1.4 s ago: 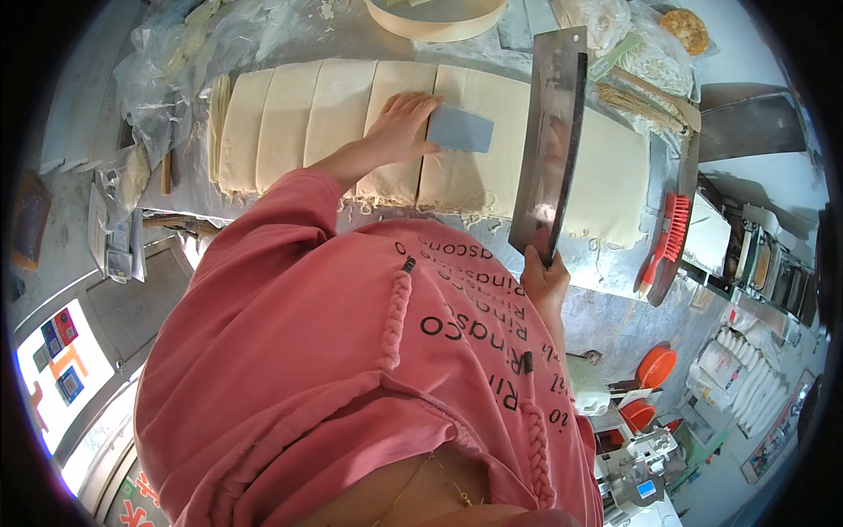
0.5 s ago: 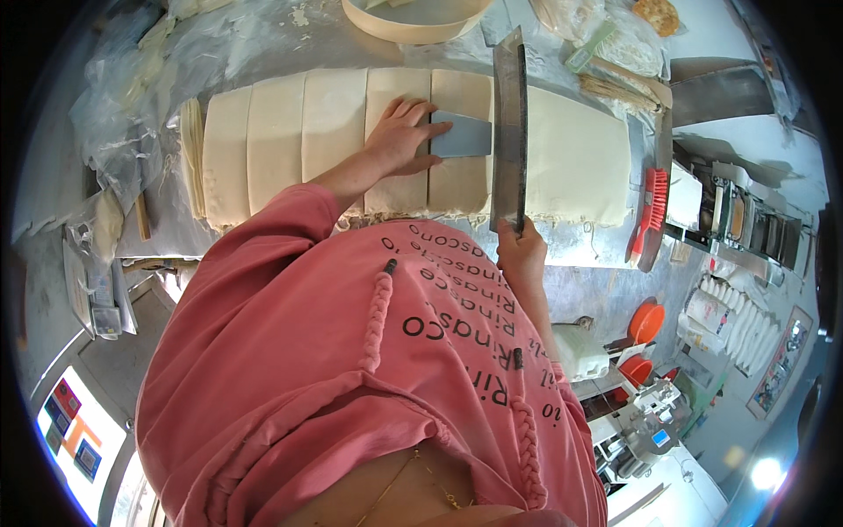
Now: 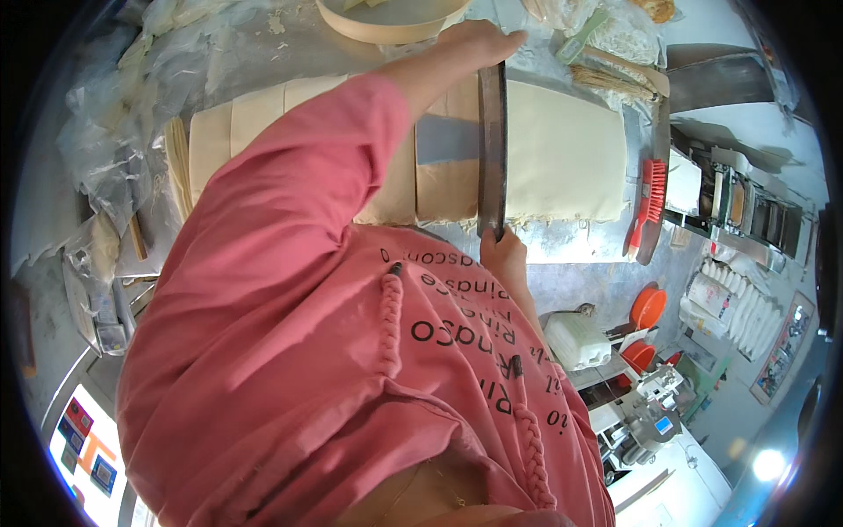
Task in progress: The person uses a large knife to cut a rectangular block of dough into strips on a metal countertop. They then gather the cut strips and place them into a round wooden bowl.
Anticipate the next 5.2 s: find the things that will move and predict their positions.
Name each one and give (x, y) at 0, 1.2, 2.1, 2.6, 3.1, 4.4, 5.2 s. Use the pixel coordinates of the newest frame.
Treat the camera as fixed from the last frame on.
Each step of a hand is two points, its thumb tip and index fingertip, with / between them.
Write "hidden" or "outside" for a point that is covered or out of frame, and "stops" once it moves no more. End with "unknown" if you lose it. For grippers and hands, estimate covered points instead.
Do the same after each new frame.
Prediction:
large steel knife: (493, 142) (481, 273) (576, 152) (557, 147) (552, 150) (528, 213) (614, 162)
grey trapezoid cutting template: (448, 138) (448, 138) (503, 144) (505, 145) (506, 149) hidden (543, 153)
left hand: (512, 50)/(488, 57) (472, 178)/(480, 136) (480, 160)/(482, 112) (475, 163)/(482, 115) (477, 167)/(492, 139) (551, 118)/(550, 86) (533, 133)/(528, 120)
right hand: (489, 232)/(491, 234) (478, 360)/(481, 364) (566, 244)/(562, 247) (551, 234)/(546, 243) (548, 230)/(544, 240) (519, 290)/(522, 296) (601, 255)/(597, 261)

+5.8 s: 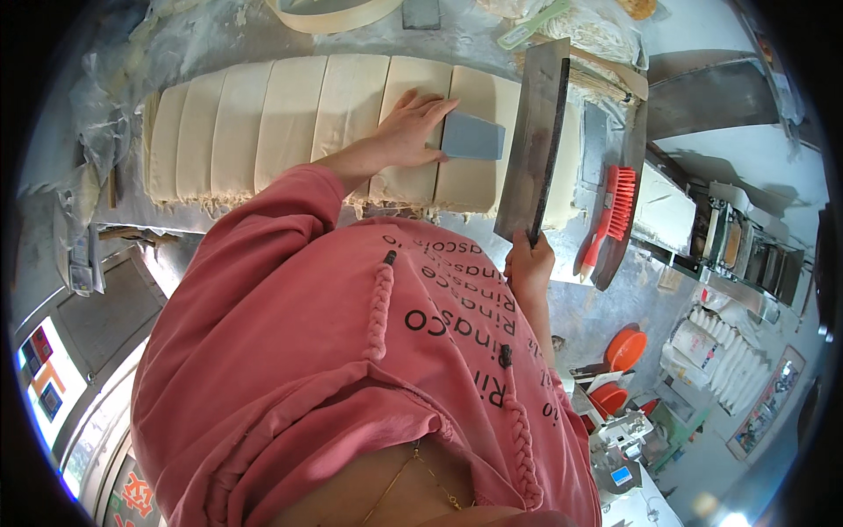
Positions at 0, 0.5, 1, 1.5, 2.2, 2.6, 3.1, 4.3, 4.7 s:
large steel knife: (535, 145) (525, 144) (519, 151) (513, 152) (490, 277) (590, 207) (600, 178) (564, 162) (563, 159)
grey trapezoid cutting template: (472, 137) (474, 139) (476, 139) (476, 139) (476, 139) (471, 141) (525, 155) stops
left hand: (442, 154)/(457, 102) (444, 159)/(462, 126) (522, 100)/(494, 90) (527, 64)/(512, 73) (506, 199)/(518, 160) (458, 126)/(454, 110) (496, 165)/(511, 124) (493, 170)/(511, 143) (517, 130)/(516, 112)
right hand: (520, 231)/(515, 241) (515, 229)/(510, 240) (507, 231)/(504, 239) (502, 238)/(499, 249) (467, 392)/(473, 390) (547, 299)/(543, 307) (577, 257)/(572, 262) (551, 241)/(551, 241) (545, 241)/(544, 244)

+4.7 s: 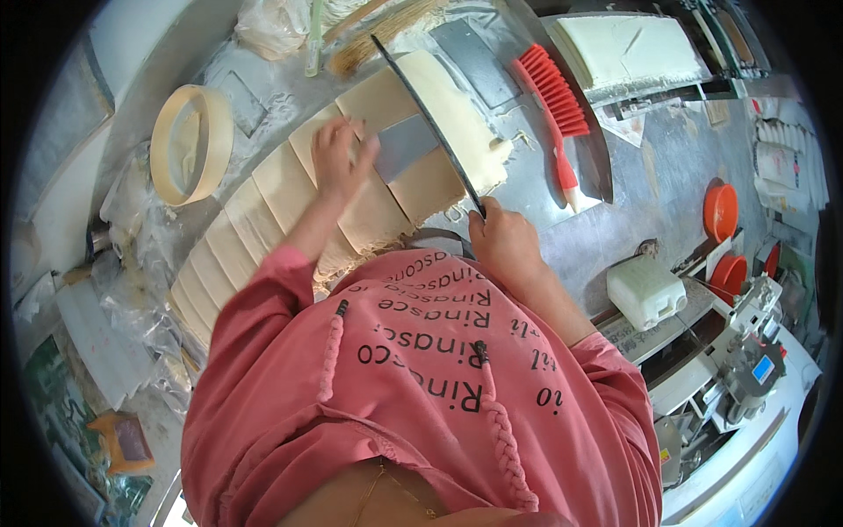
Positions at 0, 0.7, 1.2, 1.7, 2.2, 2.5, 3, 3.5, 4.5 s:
large steel knife: (428, 121) (445, 124) (448, 128) (556, 207) (511, 60) (493, 40) stops
bunch of layered dough strips: (457, 116) (457, 116) (457, 116) (467, 113) (463, 127) (443, 130) (152, 173) (95, 133) (121, 135)
left hand: (372, 136)/(359, 122) (386, 44)/(391, 61) (390, 37)/(378, 43) (418, 74)/(400, 69) (439, 84)/(421, 62) (388, 138)/(353, 90) (79, 165)/(82, 159) (123, 177)/(123, 163) (226, 199)/(221, 195)
right hand: (475, 215)/(485, 215) (494, 217)/(501, 221) (492, 222)/(497, 225) (574, 313)/(587, 304) (533, 146)/(549, 113) (452, 148)/(450, 106) (211, 176)/(192, 188) (86, 141)/(81, 116) (127, 138)/(118, 124)

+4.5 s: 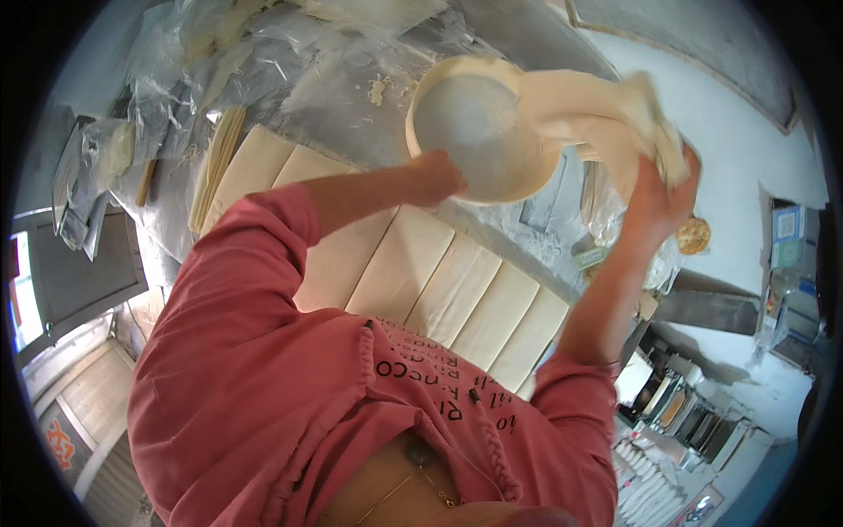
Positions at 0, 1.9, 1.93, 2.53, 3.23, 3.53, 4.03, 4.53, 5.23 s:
bunch of layered dough strips: (613, 119) (530, 153) (542, 146) (503, 160) (506, 177) (513, 161) (545, 148) (570, 147) (535, 174)
round wooden sieve bowl: (482, 129) (483, 163) (483, 163) (483, 163) (483, 163) (483, 163) (483, 163) (483, 163) (496, 163)
left hand: (451, 200)/(453, 188) (471, 132)/(480, 150) (478, 135)/(484, 153) (469, 127)/(488, 145) (478, 142)/(480, 154) (482, 135)/(488, 151) (478, 132)/(495, 148) (475, 134)/(479, 145) (439, 147)/(429, 138)
right hand: (616, 149)/(633, 128) (536, 183)/(540, 165) (536, 182)/(544, 163) (532, 172)/(544, 156) (539, 166)/(549, 148) (539, 178)/(546, 162) (528, 189)/(537, 172) (569, 166)/(582, 147) (592, 182)/(605, 167)

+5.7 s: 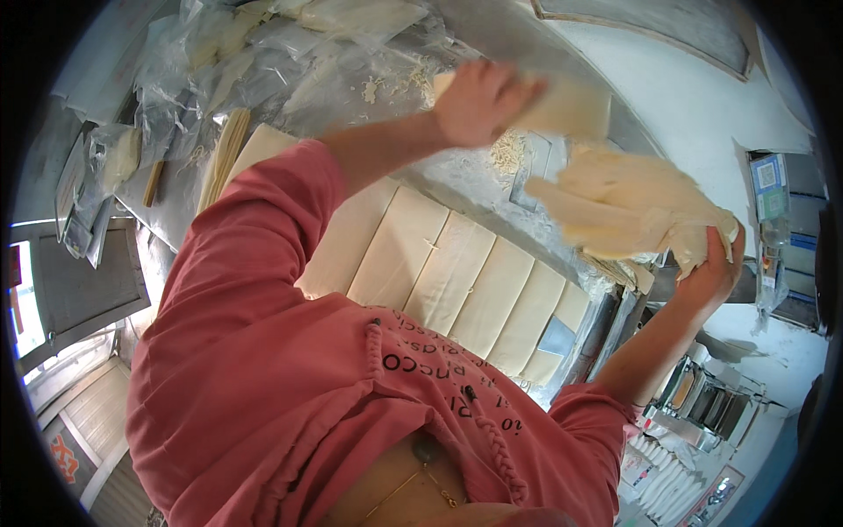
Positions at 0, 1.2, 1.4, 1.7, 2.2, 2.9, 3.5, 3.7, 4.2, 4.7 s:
bunch of layered dough strips: (632, 204) (517, 119) (526, 145) (516, 123) (500, 149) (497, 148) (492, 148) (511, 121) (523, 131) (539, 106)
round wooden sieve bowl: (533, 105) (474, 146) stops
left hand: (498, 114)/(530, 93) (456, 114)/(460, 130) (445, 115)/(451, 128) (463, 113)/(470, 126) (449, 118)/(467, 128) (458, 120)/(471, 135) (468, 120)/(483, 126) (473, 106)/(489, 110) (481, 90)/(499, 98) (459, 95)/(470, 105)
right hand: (713, 224)/(722, 209) (504, 146)/(514, 128) (505, 149)/(514, 126) (518, 165)/(520, 145) (511, 145)/(520, 129) (527, 151)/(532, 141) (523, 144)/(521, 141) (550, 137)/(550, 126) (594, 119)/(601, 105) (555, 137)/(566, 120)

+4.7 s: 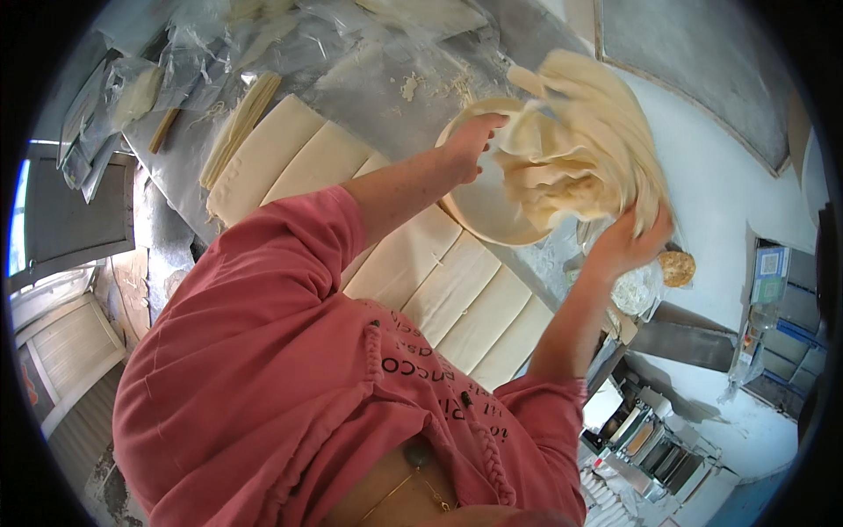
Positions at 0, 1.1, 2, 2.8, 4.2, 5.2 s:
bunch of layered dough strips: (582, 152) (551, 178) (578, 161) (509, 173) (508, 183) (515, 183)
left hand: (505, 117)/(512, 128) (505, 146)/(505, 154) (621, 93)/(624, 111) (517, 134)/(518, 128) (521, 150)/(528, 135) (518, 152)/(530, 137)
right hand: (590, 186)/(605, 173) (588, 197)/(605, 180) (612, 184)/(620, 163) (565, 179)/(560, 174) (557, 199)/(559, 188) (563, 199)/(565, 190)

